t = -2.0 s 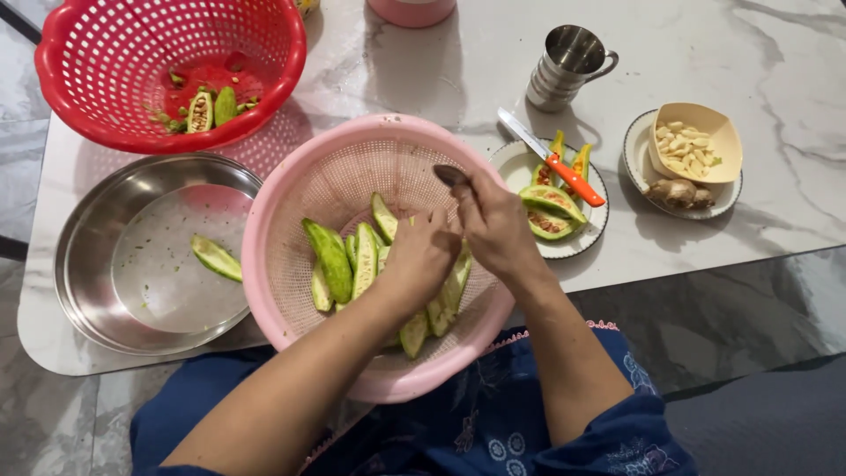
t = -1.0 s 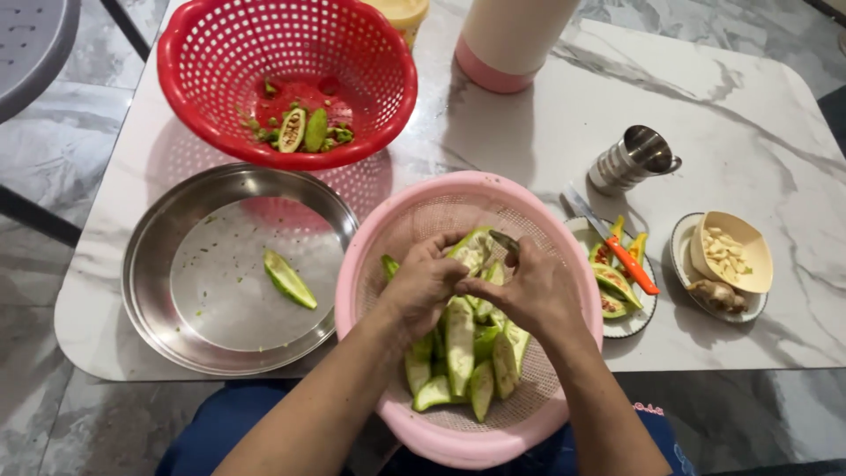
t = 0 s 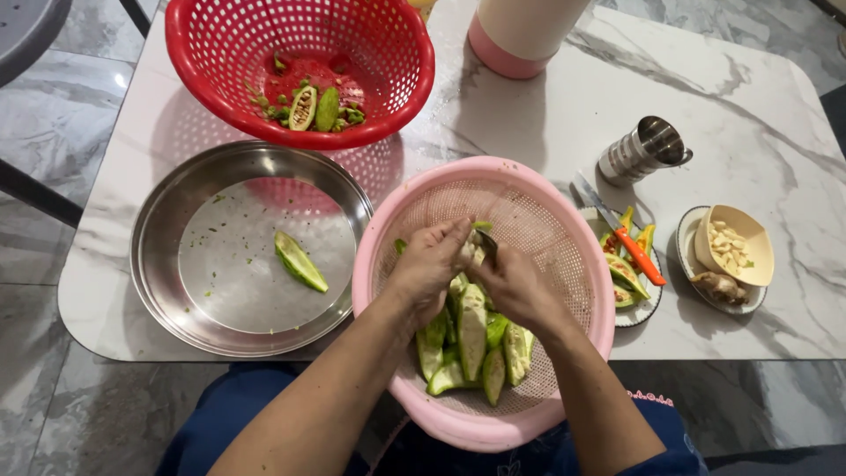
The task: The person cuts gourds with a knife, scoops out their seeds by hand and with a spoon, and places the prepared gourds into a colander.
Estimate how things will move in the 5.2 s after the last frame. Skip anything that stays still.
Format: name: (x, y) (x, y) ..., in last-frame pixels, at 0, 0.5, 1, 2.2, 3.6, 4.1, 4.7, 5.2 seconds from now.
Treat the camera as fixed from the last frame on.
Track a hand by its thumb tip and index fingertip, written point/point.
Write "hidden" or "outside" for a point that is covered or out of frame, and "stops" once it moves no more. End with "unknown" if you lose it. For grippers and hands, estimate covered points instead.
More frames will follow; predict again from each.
small metal spoon: (488, 245) (494, 240) (459, 261) (470, 246) (505, 217) (479, 228) (487, 229) (493, 229)
long green gourd half: (469, 247) (476, 245) (470, 247) (465, 240) (469, 231) (470, 227) (424, 190) (309, 207)
left hand: (466, 220)/(486, 227) (470, 218)/(486, 231) (458, 219)/(483, 223) (456, 218)/(478, 215) (470, 222)/(488, 212) (457, 218)/(476, 208) (430, 192)/(441, 174) (308, 203)/(305, 195)
right hand: (466, 259)/(478, 273) (467, 252)/(491, 254) (438, 282)/(467, 257) (445, 263)/(472, 247) (462, 259)/(496, 215) (441, 259)/(470, 252) (498, 215)/(520, 225) (469, 250)/(485, 243)

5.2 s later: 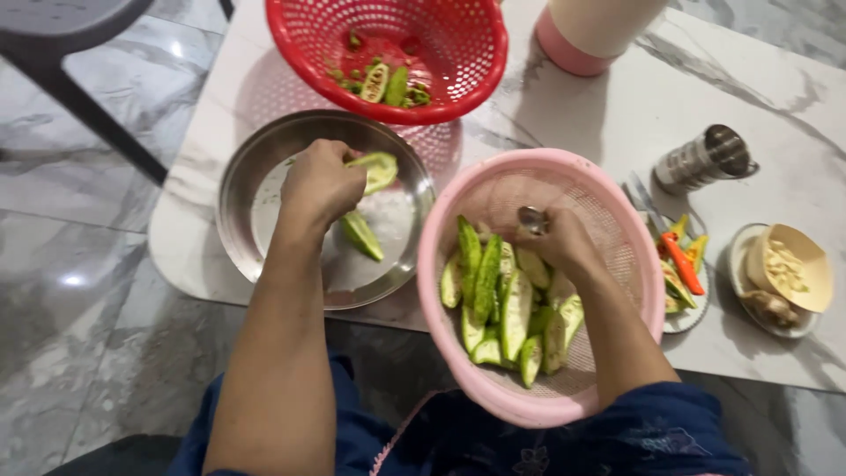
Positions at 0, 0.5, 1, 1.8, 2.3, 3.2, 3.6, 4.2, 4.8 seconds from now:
small metal spoon: (534, 221) (578, 192) (551, 189) (515, 201) (503, 218) (509, 240) (509, 244) (510, 229) (501, 234)
long green gourd half: (366, 173) (319, 201) stops
pale green gourd half: (533, 267) (530, 220) (498, 206) (489, 214) (487, 220) (506, 234) (512, 235) (506, 225) (505, 225)
left hand: (361, 172)/(357, 165) (473, 153)/(475, 152) (506, 192)/(519, 175) (487, 185)/(518, 176) (493, 189)/(521, 195) (509, 207)/(531, 220) (513, 208)/(534, 220) (507, 198)/(528, 203) (501, 196)/(518, 205)
right hand: (508, 239)/(524, 234) (550, 198)/(555, 204) (557, 198)/(556, 194) (474, 244)/(519, 212) (472, 246)/(508, 229) (482, 262)/(503, 249) (489, 263)/(511, 254) (486, 261)/(516, 252) (481, 254)/(518, 250)

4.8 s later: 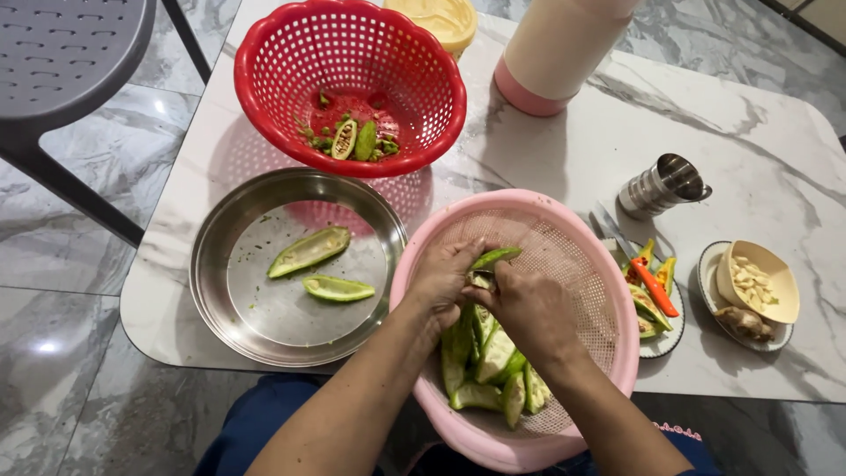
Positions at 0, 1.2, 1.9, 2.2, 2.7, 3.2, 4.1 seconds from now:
small metal spoon: (481, 276) hidden (520, 256) (508, 150) (377, 109) (389, 86) hidden
pale green gourd half: (485, 267) (458, 246) (420, 233) (372, 241) hidden hidden hidden
left hand: (479, 239)/(496, 247) (444, 216)/(466, 216) (415, 209)/(425, 205) (355, 233)/(356, 227) (343, 250)/(342, 233) (359, 246)/(346, 241) (339, 240)/(337, 238)
right hand: (464, 297)/(499, 290) (483, 322)/(510, 280) (518, 271)/(533, 267) (494, 173)/(501, 150) (381, 136)/(398, 125) (389, 126)/(392, 114) unknown

